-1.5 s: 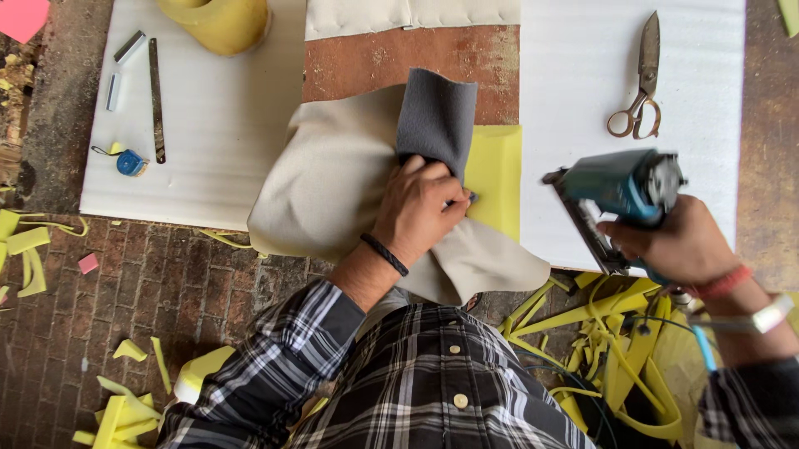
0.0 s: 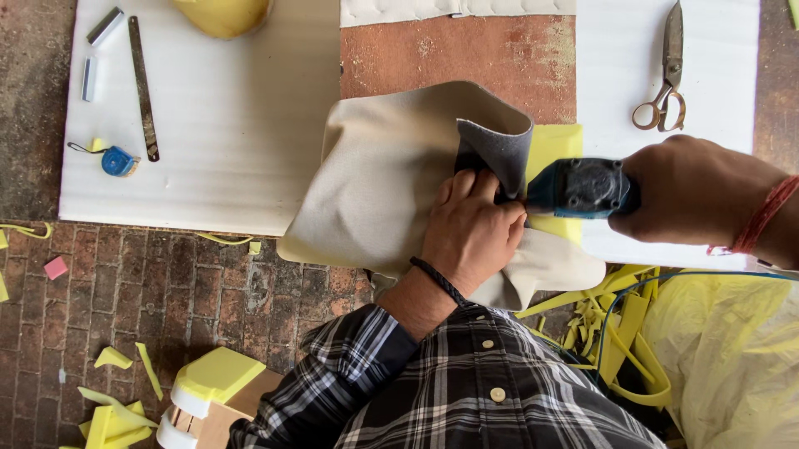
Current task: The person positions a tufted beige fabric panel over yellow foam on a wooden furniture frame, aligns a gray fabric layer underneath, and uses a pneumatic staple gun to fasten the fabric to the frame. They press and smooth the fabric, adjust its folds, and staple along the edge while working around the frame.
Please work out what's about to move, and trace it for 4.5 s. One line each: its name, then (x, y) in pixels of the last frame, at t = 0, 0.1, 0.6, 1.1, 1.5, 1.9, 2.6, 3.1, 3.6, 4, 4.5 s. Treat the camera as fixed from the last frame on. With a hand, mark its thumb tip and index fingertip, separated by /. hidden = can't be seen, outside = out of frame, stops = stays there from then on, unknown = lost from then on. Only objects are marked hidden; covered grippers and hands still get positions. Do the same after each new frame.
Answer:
blue pneumatic staple gun: (584, 190) (580, 195) (633, 185) (606, 203) (584, 213) (659, 196) (628, 199) stops
beige fabric with gray backing: (412, 187) (412, 187) (418, 187) (419, 187) (417, 188) (424, 191) (411, 191) (447, 187) (452, 188) (449, 170) (406, 161)
left hand: (522, 219)/(511, 221) (522, 220)/(515, 219) (520, 215)/(524, 201) (516, 211)/(521, 198) (517, 215)/(524, 202) (509, 214)/(520, 200) (505, 161)/(483, 93) (502, 210)/(503, 185) (514, 234)/(512, 179) (298, 170)/(267, 141) (237, 64)/(215, 25)
right hand: (618, 217)/(635, 215) (617, 217)/(624, 217) (636, 219)/(660, 217) (621, 241)/(648, 229) (621, 253)/(619, 237) (638, 223)/(653, 214) (535, 248)/(550, 189) (599, 218)/(578, 215) (582, 201)/(597, 197) (579, 134)/(594, 127) (313, 120)/(319, 98)

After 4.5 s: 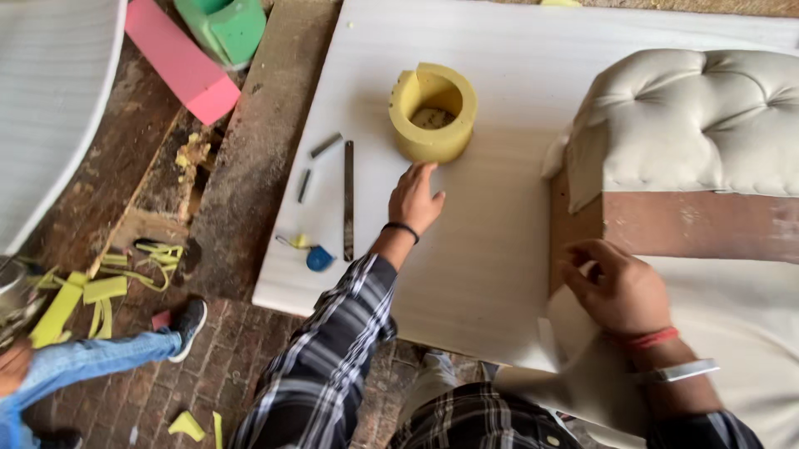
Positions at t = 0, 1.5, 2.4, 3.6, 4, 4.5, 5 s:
beige fabric with gray backing: (693, 331) (693, 331) (681, 339) outside (718, 346) outside outside
yellow foam cylinder container: (433, 114) (413, 218) (442, 231) stops
left hand: (443, 192)/(434, 162) (419, 225)/(418, 225) (521, 296)/(525, 292) (657, 397)/(659, 389) (523, 337)/(533, 341) outside (722, 396)/(721, 383)
right hand: (564, 267)/(570, 248) (584, 279)/(589, 273) (679, 268)/(676, 251) (654, 395)/(642, 389) (679, 369)/(679, 360) (771, 406)/(762, 380) outside

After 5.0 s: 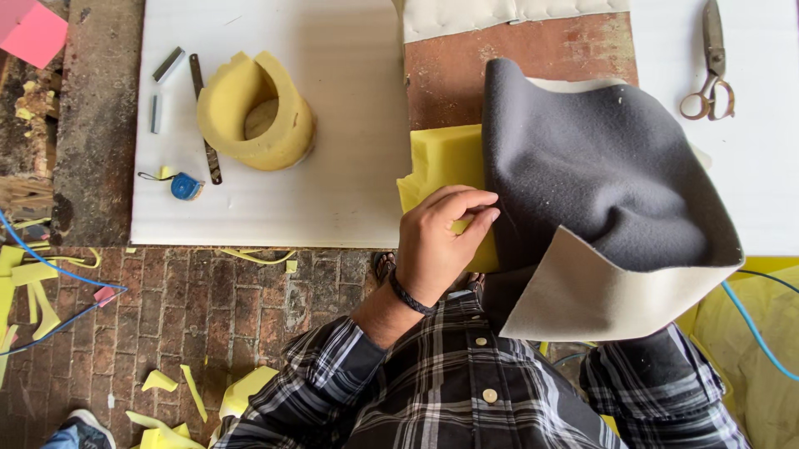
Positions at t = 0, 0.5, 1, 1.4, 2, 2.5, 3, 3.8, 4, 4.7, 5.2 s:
blue pneumatic staple gun: (692, 183) (692, 183) (692, 183) (692, 183) (692, 183) (692, 183) (692, 183) (692, 183) (692, 183) (692, 183) (713, 138)
beige fabric with gray backing: (599, 206) (605, 206) (624, 228) (628, 226) (629, 227) (604, 204) (587, 201) (578, 213) (577, 219) (565, 193) (563, 175)
left hand: (496, 208)/(492, 195) (509, 216)/(508, 192) (537, 222)/(540, 194) (542, 218)/(540, 203) (539, 225)/(530, 215) (492, 213)/(486, 200) (460, 213)/(452, 197) (458, 223)/(454, 213) (456, 227)/(453, 215) (434, 208)/(427, 195) (429, 186)/(423, 174)
right hand: (571, 226)/(574, 194) (570, 216)/(579, 173) (582, 221)/(601, 166) (586, 220)/(607, 156) (596, 235)/(625, 152) (522, 309)/(539, 114) (486, 223)/(476, 201) (471, 223)/(477, 211) (468, 227)/(475, 217) (708, 127)/(699, 119) (661, 165)/(701, 134)

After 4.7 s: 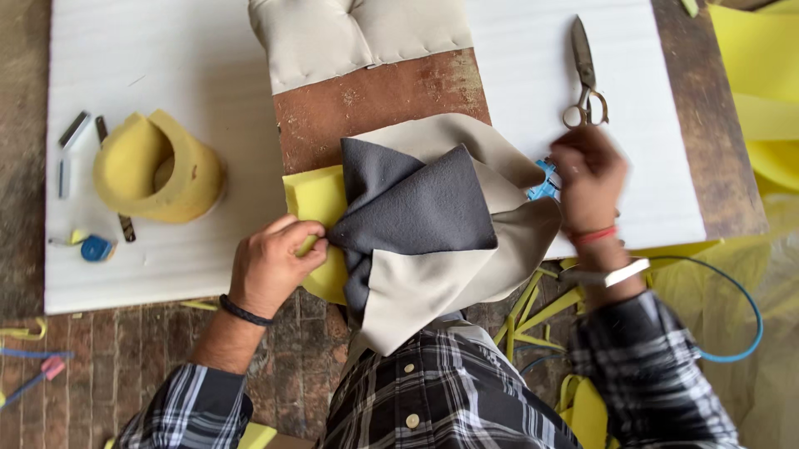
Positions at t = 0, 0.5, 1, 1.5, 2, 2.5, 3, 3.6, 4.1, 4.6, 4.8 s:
blue pneumatic staple gun: (546, 183) (586, 148) (407, 203) (434, 198) (423, 207) (422, 197) (400, 198) (404, 202) (557, 132) (550, 154) (537, 161)
beige fabric with gray backing: (431, 218) (423, 203) (417, 216) (415, 219) (415, 223) (415, 223) (415, 223) (415, 223) (415, 223) (423, 194) (414, 200)
left hand: (327, 243)/(319, 232) (322, 222)/(313, 212) (349, 234)/(340, 218) (348, 231)/(338, 225) (311, 214)/(312, 199) (335, 219)/(325, 194) (337, 218)/(328, 199) (338, 218)/(329, 200) (323, 221)/(318, 221) (445, 263)/(435, 216) (323, 221)/(301, 205)
right hand: (556, 143)/(548, 137) (552, 175)/(584, 144) (450, 236)/(462, 221) (484, 231)/(503, 218) (469, 240)/(492, 227) (470, 229)/(488, 214) (447, 229)/(469, 212) (458, 234)/(481, 222) (560, 187)/(573, 181) (530, 157)/(526, 154) (525, 160)/(526, 149)

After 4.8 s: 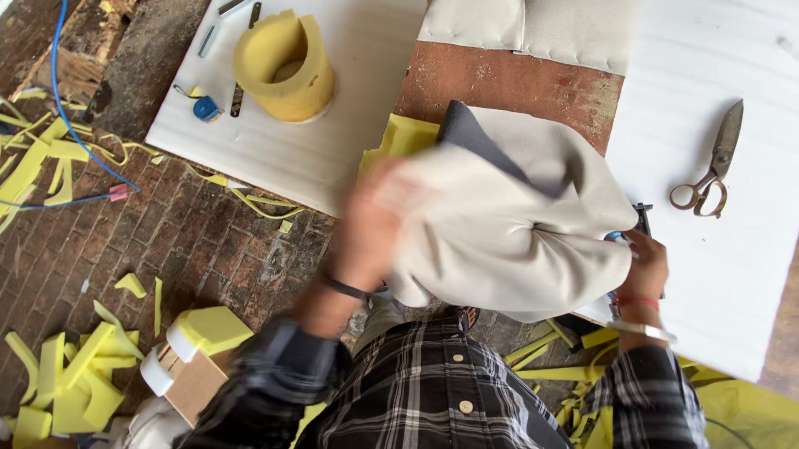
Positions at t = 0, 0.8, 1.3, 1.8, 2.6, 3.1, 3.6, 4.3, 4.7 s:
blue pneumatic staple gun: (634, 234) (636, 277) stops
beige fabric with gray backing: (506, 212) (508, 223) (510, 241) (496, 226) (479, 209) (475, 201) (495, 234) stops
left hand: (416, 190)/(404, 166) (520, 148)/(497, 100) (531, 132)/(518, 129) (505, 225)/(527, 183) (467, 229)/(462, 165) (467, 231)/(467, 169) (292, 117)/(295, 113) (343, 114)/(345, 115) (332, 83)/(331, 89)
right hand: (619, 228)/(626, 218) (457, 274)/(448, 247) (459, 308)/(452, 285) (483, 312)/(473, 299) (485, 109)/(517, 90) (478, 98)/(501, 98) (384, 100)/(379, 83) (301, 117)/(310, 97) (316, 116)/(324, 99)

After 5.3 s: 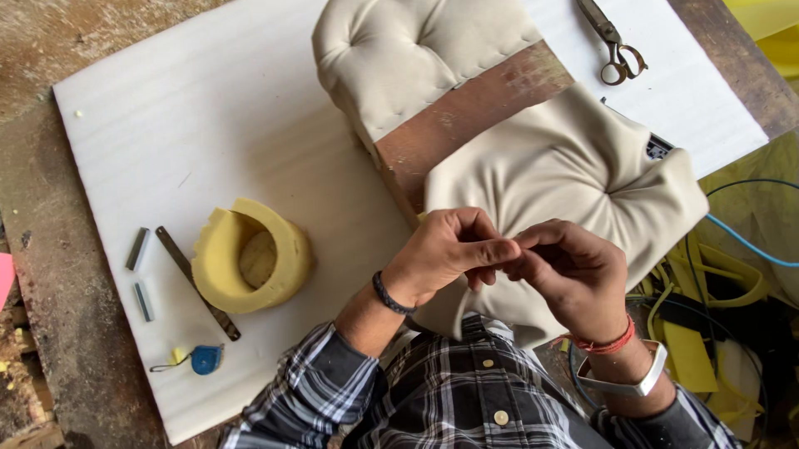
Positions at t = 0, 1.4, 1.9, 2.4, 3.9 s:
beige fabric with gray backing: (556, 200) (586, 253) (582, 253) (551, 252) (539, 267)
left hand: (502, 249)/(497, 252) (547, 235)/(552, 227) (540, 250)/(532, 229) (533, 215)/(526, 194) (509, 213)/(514, 202)
right hand: (518, 257)/(518, 246) (576, 237)/(557, 229) (577, 232)/(553, 228) (537, 204)/(546, 189) (528, 228)/(535, 211)

